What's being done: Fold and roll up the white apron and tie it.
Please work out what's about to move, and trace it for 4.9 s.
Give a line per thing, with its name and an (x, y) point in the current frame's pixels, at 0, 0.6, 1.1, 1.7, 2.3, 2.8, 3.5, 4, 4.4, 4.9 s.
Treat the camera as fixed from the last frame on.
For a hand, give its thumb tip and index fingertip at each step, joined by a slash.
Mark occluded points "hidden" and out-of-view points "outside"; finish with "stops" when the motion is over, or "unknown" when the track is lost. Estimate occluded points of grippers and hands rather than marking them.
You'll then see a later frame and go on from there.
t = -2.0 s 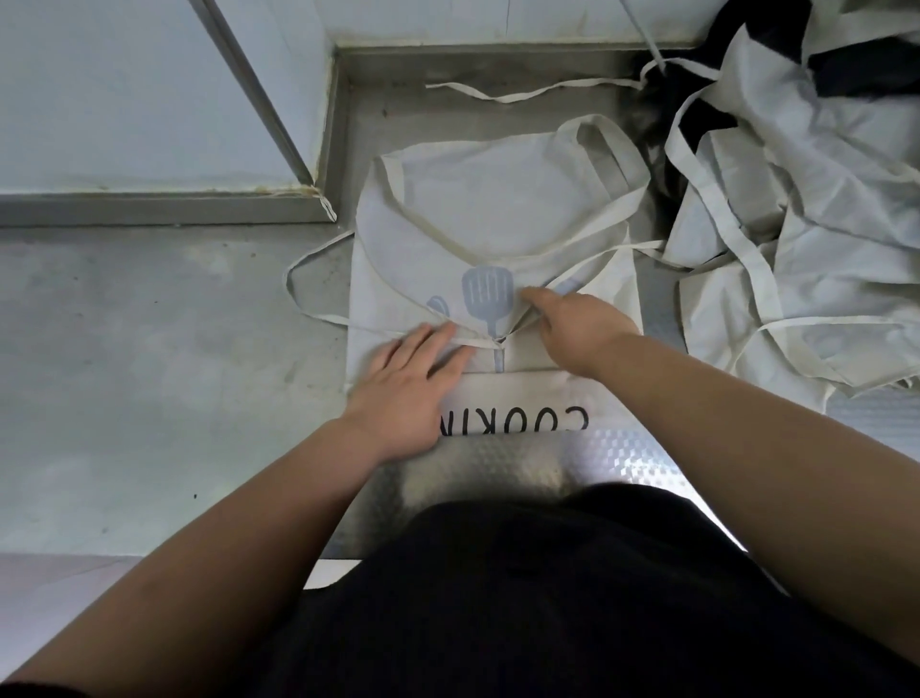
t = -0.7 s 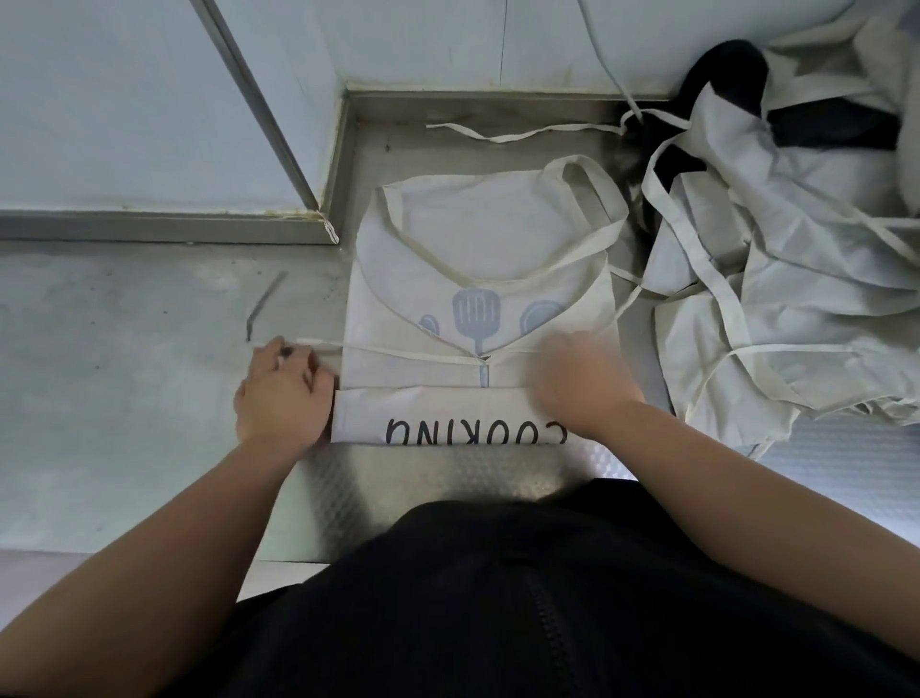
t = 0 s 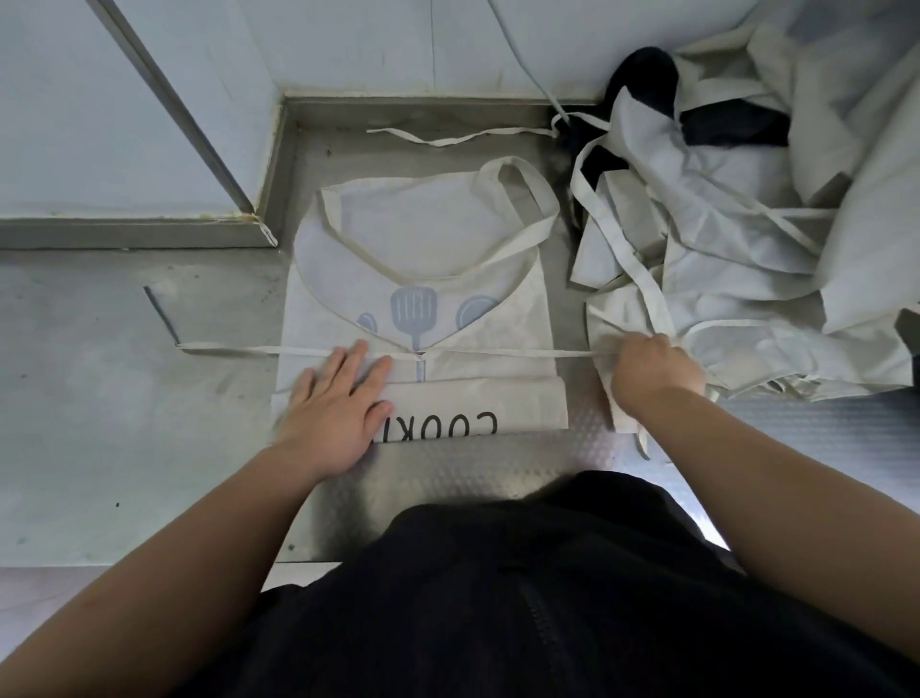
white apron with utensil print: (420, 309) (427, 310) (418, 291) (422, 279) (419, 274) (431, 318) (426, 313) (430, 300) (430, 298) (424, 309)
left hand: (386, 395)/(386, 350) (385, 412)/(384, 396) (376, 380)/(365, 337) (358, 337)/(343, 328) (386, 372)/(383, 335) (376, 357)/(384, 322) (381, 396)/(391, 347) (390, 324)/(390, 307) (374, 310)/(386, 286) (374, 333)/(356, 236)
right hand: (637, 365)/(638, 345) (478, 440)/(479, 393) (463, 384)/(484, 357) (504, 323)/(505, 316) (471, 344)/(483, 341) (493, 358)/(494, 341) (462, 384)/(469, 349) (465, 322)/(459, 286) (465, 307)/(452, 287) (477, 262)/(476, 203)

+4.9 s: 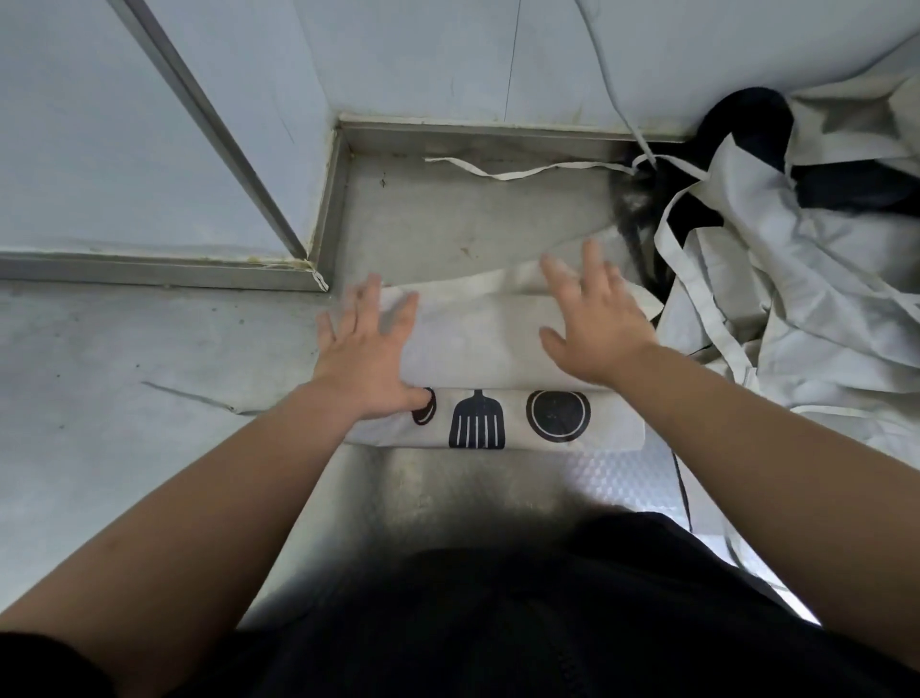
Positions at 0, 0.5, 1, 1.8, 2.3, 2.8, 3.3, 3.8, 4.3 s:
white apron with utensil print: (482, 371) (479, 367) (482, 359) (478, 387) (479, 369) (478, 384) (478, 383) (479, 356) (461, 363)
left hand: (426, 394)/(410, 286) (396, 271)/(393, 257) (430, 277)/(423, 232) (446, 450)/(443, 408) (443, 408)/(437, 345) (438, 438)/(444, 366) (443, 423)/(437, 368) (422, 376)/(435, 333) (372, 365)/(326, 322)
right hand: (544, 324)/(546, 257) (575, 300)/(589, 269) (547, 258)/(539, 228) (522, 424)/(534, 420) (510, 413)/(521, 351) (513, 445)/(526, 370) (527, 398)/(541, 381) (536, 358)/(520, 323) (511, 361)/(519, 338)

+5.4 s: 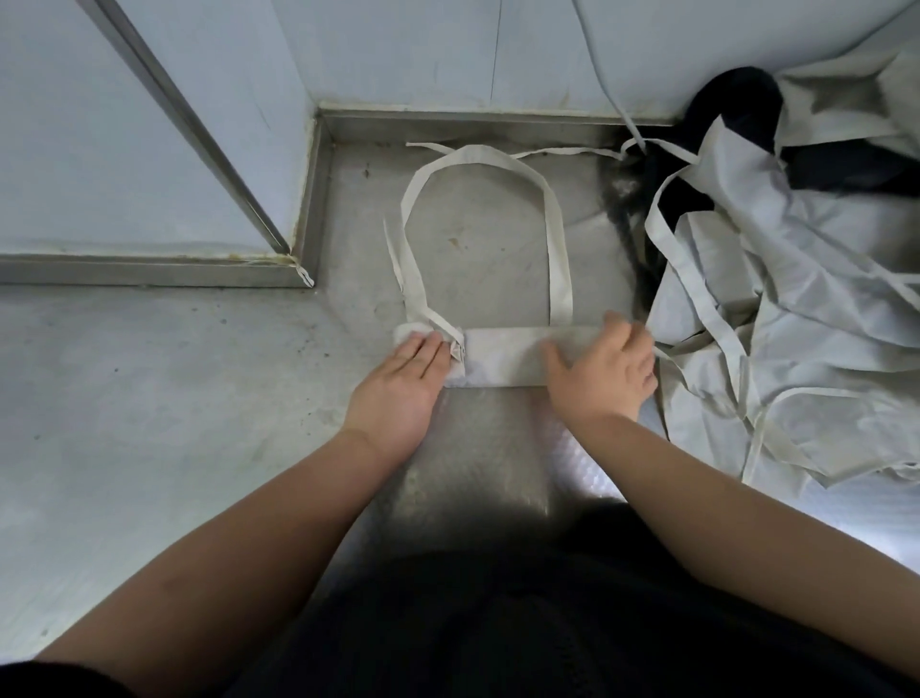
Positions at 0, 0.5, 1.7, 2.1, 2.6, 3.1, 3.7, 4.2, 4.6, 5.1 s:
white apron with utensil print: (506, 355) (513, 353) (477, 363) stops
left hand: (422, 384)/(432, 362) (424, 379)/(437, 359) (460, 372)/(458, 353) (463, 367)/(476, 349) (478, 363)/(473, 355) (473, 346)/(479, 347) (485, 342)/(490, 351) (470, 347)/(489, 347) (474, 342)/(485, 335) (470, 335)/(473, 343)
right hand: (546, 342)/(604, 315) (588, 333)/(644, 358) (487, 351)/(492, 338) (519, 371)/(499, 354) (486, 351)/(487, 366) (483, 357)/(492, 368) (485, 337)/(500, 368) (461, 335)/(502, 367) (474, 343)/(481, 365) (508, 335)/(509, 335)

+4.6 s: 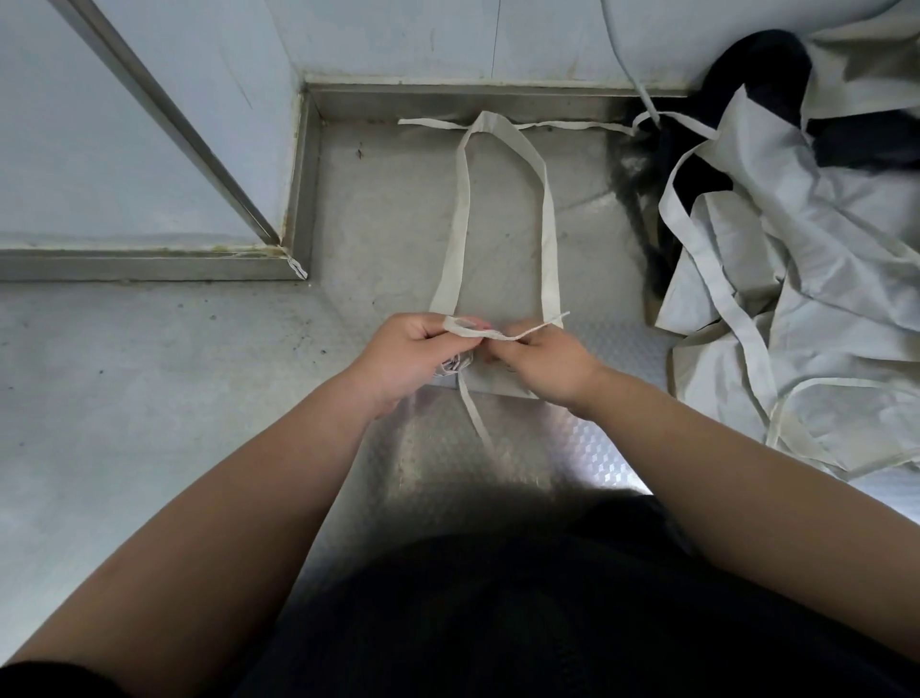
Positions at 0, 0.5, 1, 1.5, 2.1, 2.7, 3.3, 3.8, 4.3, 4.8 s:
left hand: (478, 337)/(491, 330) (474, 330)/(478, 339) (463, 348)/(473, 351) (434, 342)/(429, 364) (423, 334)/(420, 351) (412, 347)/(418, 358) (391, 347)/(386, 363) (390, 369)/(356, 338) (426, 400)/(414, 368) (422, 380)/(416, 357)
right hand: (478, 338)/(486, 361) (514, 328)/(515, 329) (521, 339)/(522, 354) (521, 355)/(534, 381) (505, 352)/(520, 371) (541, 350)/(551, 370) (556, 350)/(570, 355) (553, 353)/(548, 351) (548, 408)/(542, 387) (548, 372)/(547, 356)

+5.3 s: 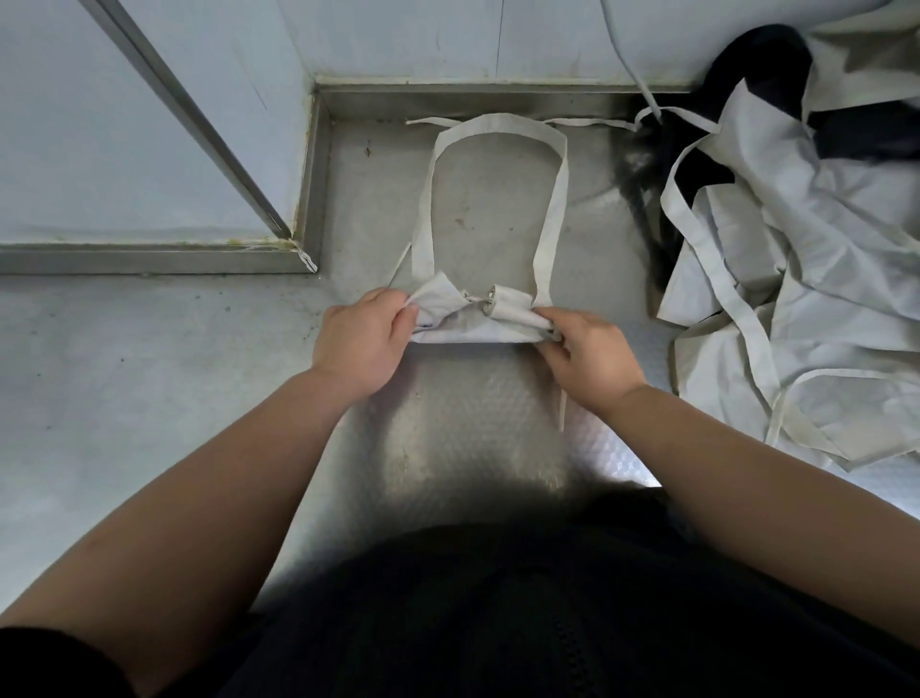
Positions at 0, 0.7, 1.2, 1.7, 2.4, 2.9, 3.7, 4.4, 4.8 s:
white apron with utensil print: (479, 315) (478, 327) (476, 362) (467, 377) (484, 364) (502, 365) stops
left hand: (407, 297)/(397, 317) (442, 324)/(421, 325) (469, 357)/(416, 337) (452, 374)/(437, 389) (455, 387)/(475, 359) (500, 358)/(507, 359) (509, 359)/(506, 369) (494, 353)/(502, 342) (499, 354)/(501, 355)
right hand: (538, 334)/(534, 308) (533, 299)/(557, 330) (489, 340)/(531, 371) (482, 371)/(494, 394) (495, 343)/(491, 344) (513, 337)/(508, 325) (519, 345)/(513, 350) (512, 350)/(496, 332) (503, 337)/(524, 353)

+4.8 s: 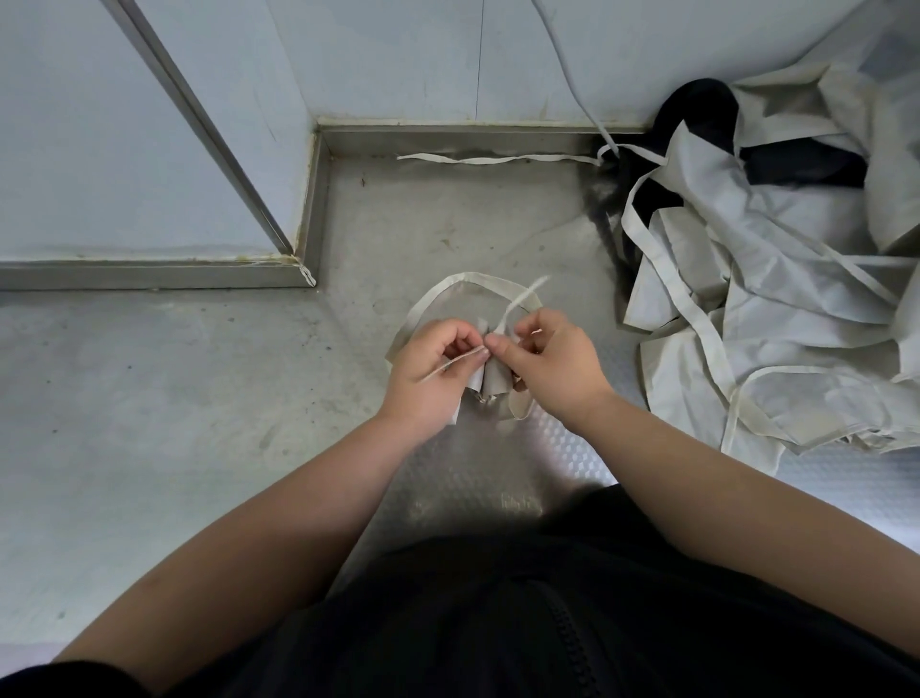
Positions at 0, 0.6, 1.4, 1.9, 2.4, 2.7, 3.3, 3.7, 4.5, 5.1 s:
white apron with utensil print: (489, 366) (486, 367) (482, 378) (478, 384) (484, 376) (483, 370) (494, 363) (484, 360) (481, 383) (479, 384)
left hand: (483, 352)/(484, 351) (482, 344)/(482, 344) (484, 344)/(485, 344) (485, 352)/(493, 353) (472, 341)/(479, 335) (465, 353)/(470, 344) (475, 349)/(491, 348) (457, 344)/(473, 345) (480, 365)/(478, 333) (457, 358)/(468, 353)
right hand: (485, 336)/(505, 349) (492, 351)/(487, 353) (491, 357)/(499, 358) (488, 369)/(477, 364) (503, 313)/(497, 331) (525, 319)/(516, 331) (538, 324)/(523, 340) (523, 325)/(517, 347) (483, 331)/(493, 349) (479, 354)/(482, 371)

